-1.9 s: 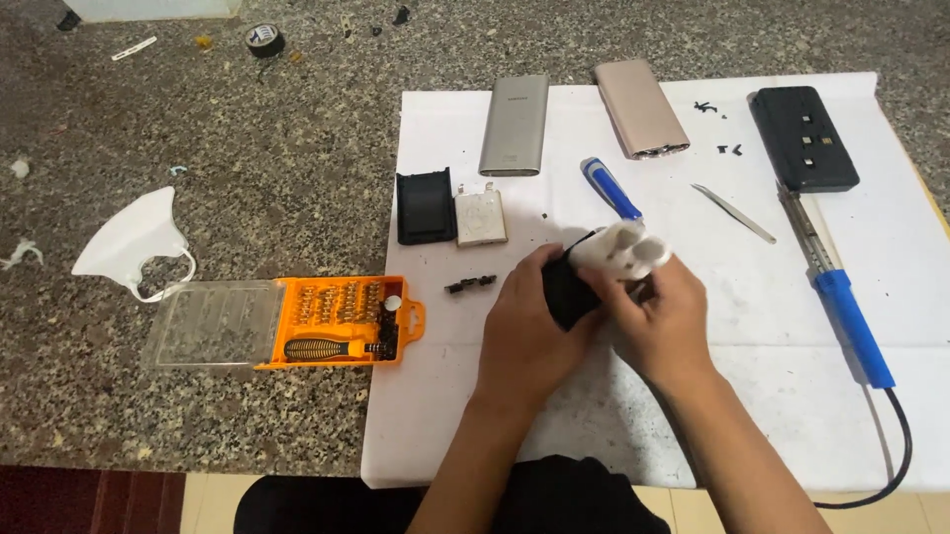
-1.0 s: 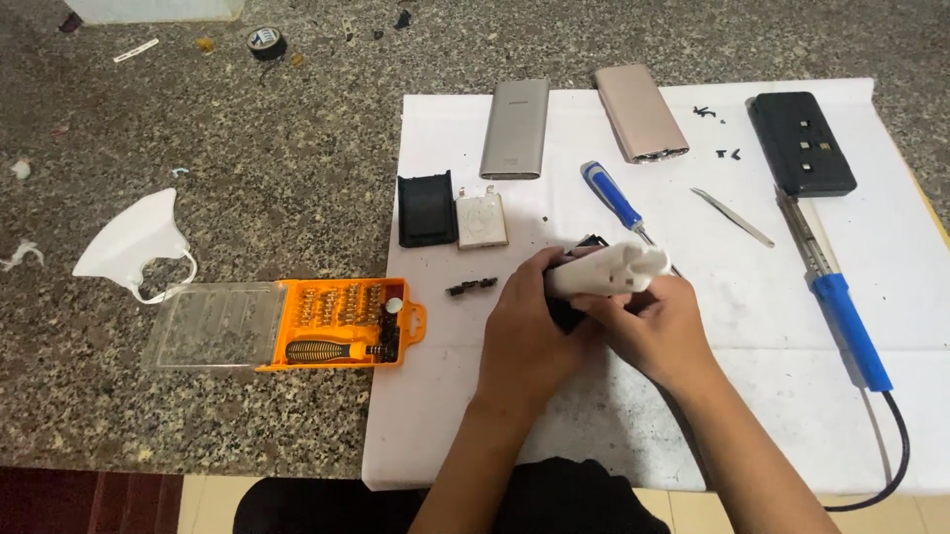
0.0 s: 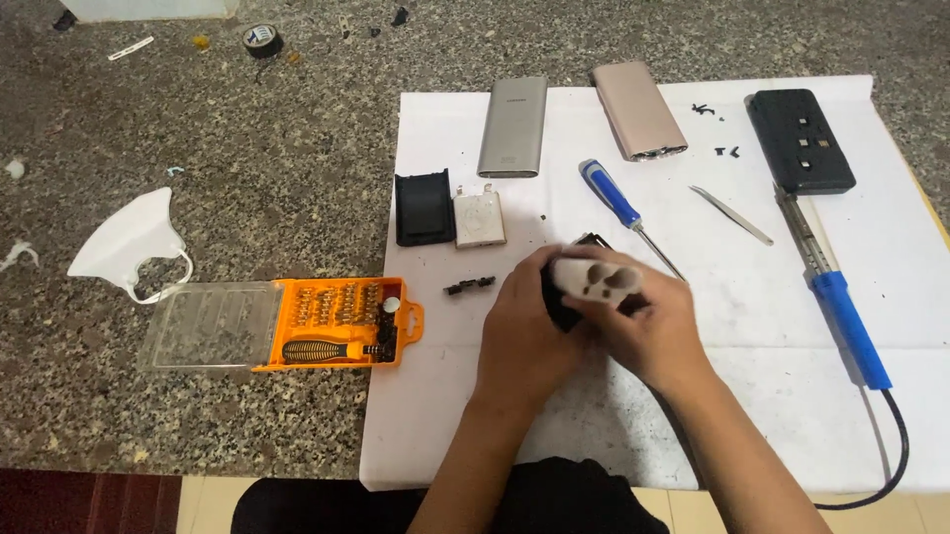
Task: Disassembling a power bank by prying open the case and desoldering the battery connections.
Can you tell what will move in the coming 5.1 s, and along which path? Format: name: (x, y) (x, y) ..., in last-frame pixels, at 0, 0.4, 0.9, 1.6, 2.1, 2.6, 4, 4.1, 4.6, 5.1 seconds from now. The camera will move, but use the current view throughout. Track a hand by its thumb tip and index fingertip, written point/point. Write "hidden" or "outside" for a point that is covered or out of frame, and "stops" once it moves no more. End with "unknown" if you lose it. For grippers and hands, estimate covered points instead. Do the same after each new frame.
white cleaning brush: (597, 280) (619, 242) (629, 239) (699, 221) (701, 222) (700, 222) (583, 283) (575, 282) stops
black power bank case tray: (566, 291) (569, 288) (569, 285) (573, 274) (566, 221) stops
silver battery cell with yellow edges: (478, 218) (478, 218) (478, 218) (478, 218) (478, 218) (498, 219) hidden hidden hidden hidden
left hand: (594, 313)/(553, 251) (592, 315)/(554, 251) (592, 318)/(552, 250) (616, 319)/(551, 259) (557, 249)/(524, 195) (500, 248)/(491, 175) (584, 349)/(526, 275) (583, 348)/(526, 276) (581, 348)/(540, 279) (569, 365)/(538, 285)
right hand: (553, 288)/(563, 253) (587, 272)/(611, 291) (603, 265)/(611, 279) (681, 221)/(670, 249) (677, 217)/(666, 242) (678, 224)/(668, 244) (573, 317)/(584, 308) (568, 315)/(567, 300) (561, 317)/(576, 317) (564, 303)/(577, 310)

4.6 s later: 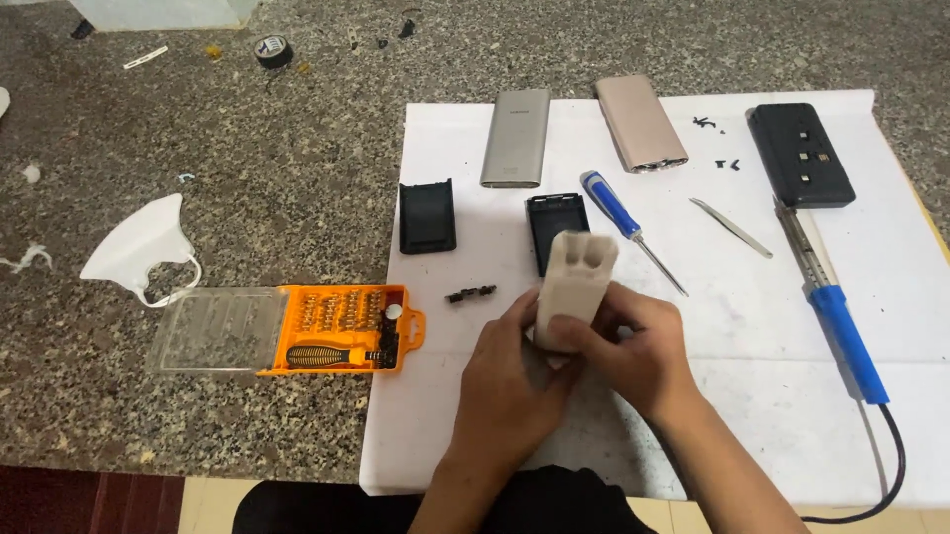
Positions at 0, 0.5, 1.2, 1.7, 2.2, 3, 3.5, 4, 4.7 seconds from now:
white cleaning brush: (574, 289) (571, 289) (603, 268) (587, 300) (576, 293) (612, 263) (585, 294) (577, 302) (599, 283)
left hand: (577, 358)/(538, 289) (566, 374)/(536, 295) (575, 367)/(534, 294) (576, 366)/(532, 295) (576, 368)/(533, 294) (583, 373)/(531, 300) (583, 368)/(526, 300) (589, 367)/(528, 302) (581, 370)/(529, 301)
right hand: (559, 327)/(573, 327) (561, 313)/(574, 320) (585, 293)/(644, 329) (565, 340)/(587, 322) (563, 332)/(575, 316) (589, 293)/(616, 315) (569, 335)/(590, 325) (557, 347)/(577, 326) (575, 316)/(631, 339)

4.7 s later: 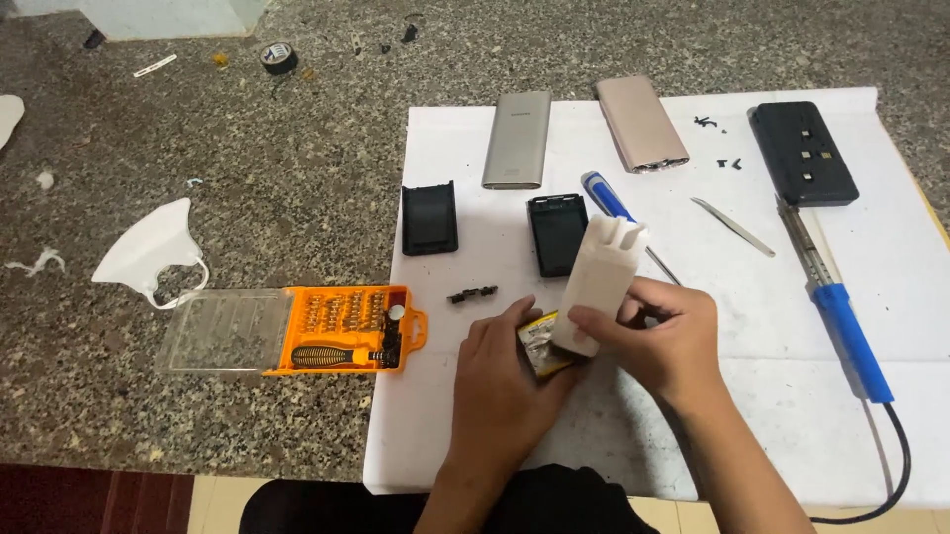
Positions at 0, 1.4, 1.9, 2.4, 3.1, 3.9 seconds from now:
white cleaning brush: (598, 283) (665, 240) (684, 239) (589, 270) (550, 329) (544, 335)
black power bank cover: (430, 218) (430, 218) (441, 204) (551, 349) hidden hidden
silver battery cell with yellow edges: (548, 344) (517, 239) (509, 243) stops
left hand: (581, 370)/(530, 302) (538, 230)/(464, 209) (465, 233)/(414, 171) (582, 379)/(521, 291) (573, 377)/(506, 292) (567, 377)/(506, 292)
right hand: (575, 317)/(631, 338) (633, 253)/(642, 278) (656, 244)/(655, 267) (559, 307)/(598, 312) (537, 374)/(566, 357) (531, 381)/(546, 355)

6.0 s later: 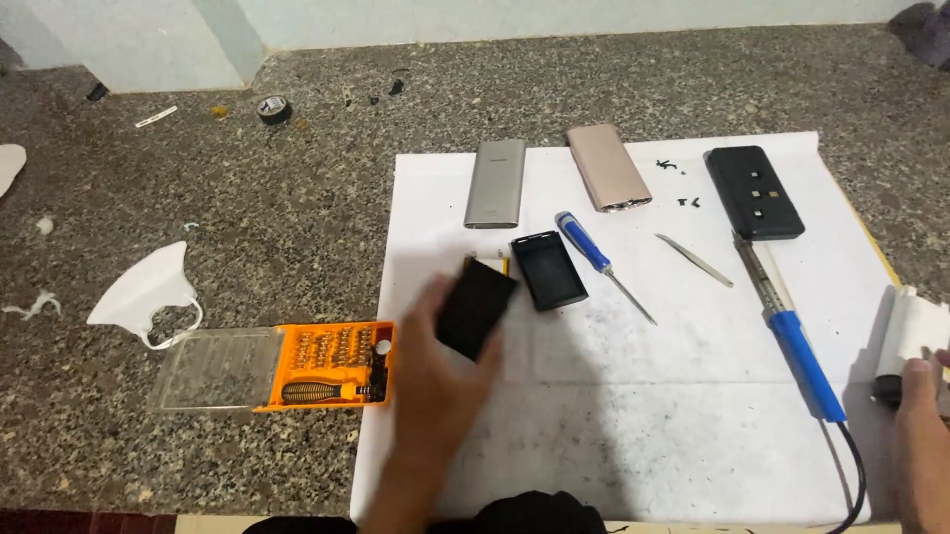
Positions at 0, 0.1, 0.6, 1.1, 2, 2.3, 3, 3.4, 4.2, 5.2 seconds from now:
white cleaning brush: (910, 341) (912, 344) (913, 345) (872, 347) stops
black power bank case tray: (548, 270) (548, 270) (548, 270) (555, 268) (561, 333) (558, 334) (557, 336) (555, 332) (551, 310) (551, 311)
black power bank cover: (475, 307) (437, 273) (415, 255) (406, 259) stops
blue-handled soldering iron: (785, 325) (785, 325) (785, 325) (785, 325) (783, 341) (779, 344) (932, 296) (895, 309) (776, 200) (690, 237)
left hand: (496, 334)/(435, 280) (464, 294)/(396, 240) (442, 259)/(398, 232) (588, 300)/(534, 236) (571, 371)/(550, 291) (591, 364)/(535, 292) (605, 376)/(545, 291) (573, 357)/(545, 291) (559, 343)/(543, 271) (570, 334)/(537, 268)
right hand: (918, 363)/(931, 354) (916, 362)/(930, 356) (918, 372)/(930, 359) (800, 371)/(812, 348) (790, 385)/(803, 361) (768, 356)/(793, 348) (914, 322)/(939, 283) (883, 264)/(909, 268) (762, 184)/(832, 148) (776, 154)/(748, 214)

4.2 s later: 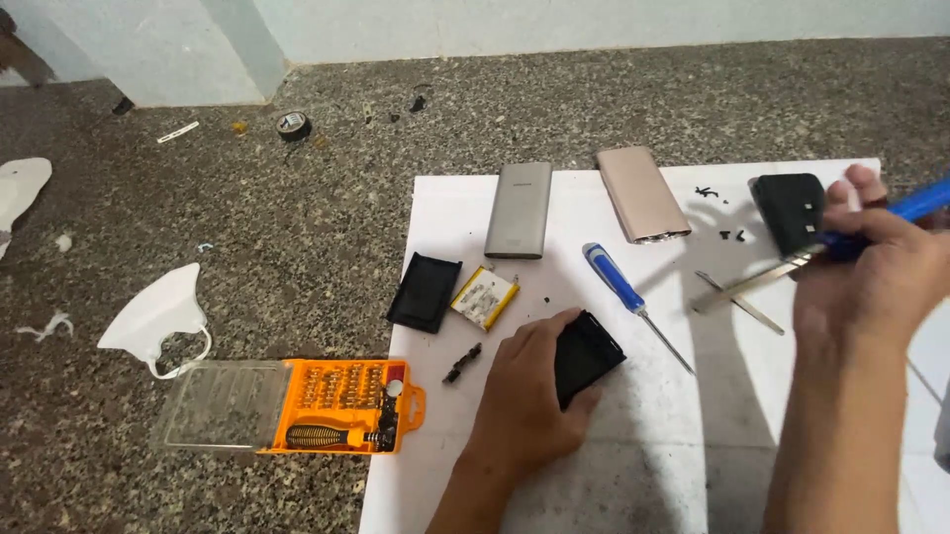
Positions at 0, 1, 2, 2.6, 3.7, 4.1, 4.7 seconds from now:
black power bank case tray: (583, 356) (583, 355) (581, 354) (580, 355) (586, 376) (584, 336) (565, 308)
blue-handled soldering iron: (849, 242) (747, 285) (736, 283) (725, 289) (770, 277) stops
left hand: (593, 394)/(575, 312) (605, 384)/(568, 308) (601, 385)/(571, 313) (602, 385)/(570, 314) (598, 410)/(598, 331) (607, 343)/(581, 294) (506, 305)/(479, 262)
right hand: (832, 223)/(920, 185) (858, 197)/(820, 263) (826, 196)/(816, 266) (830, 202)/(804, 276) (903, 225)/(857, 280) (904, 229)/(857, 280) (892, 234)/(850, 281)

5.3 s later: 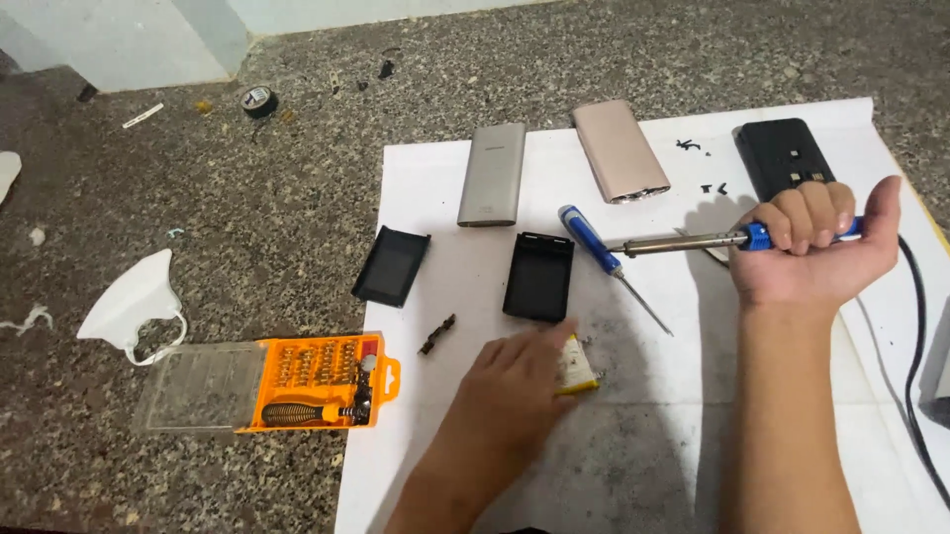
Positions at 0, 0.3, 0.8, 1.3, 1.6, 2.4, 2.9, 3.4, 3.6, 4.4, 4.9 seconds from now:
silver battery cell with yellow edges: (570, 366) (550, 368) stops
blue-handled soldering iron: (758, 236) (756, 237) (759, 237) (764, 238) (761, 238) (758, 241) (750, 229) (716, 236) (716, 238) (725, 234) (692, 320)
orange and black screwdriver handle: (309, 412) (309, 412) (309, 412) (309, 412) (311, 415) (304, 417) (428, 435) (453, 430) stops
left hand: (580, 402)/(572, 319) (514, 378)/(508, 346) (373, 396)/(358, 382) (397, 371)/(383, 350) (314, 414)/(302, 395) (303, 433)/(296, 401) (443, 413)/(431, 408) (491, 437)/(447, 391) (427, 423)/(408, 396) (317, 407)/(306, 383) (312, 407)/(302, 384)
right hand: (886, 184)/(843, 235) (880, 184)/(839, 236) (881, 186)/(840, 237) (884, 190)/(844, 240) (880, 192)/(842, 241) (877, 193)/(837, 241) (863, 208)/(824, 232) (818, 215)/(788, 235) (816, 219)/(785, 236) (810, 198)/(792, 214) (684, 376)/(655, 364)

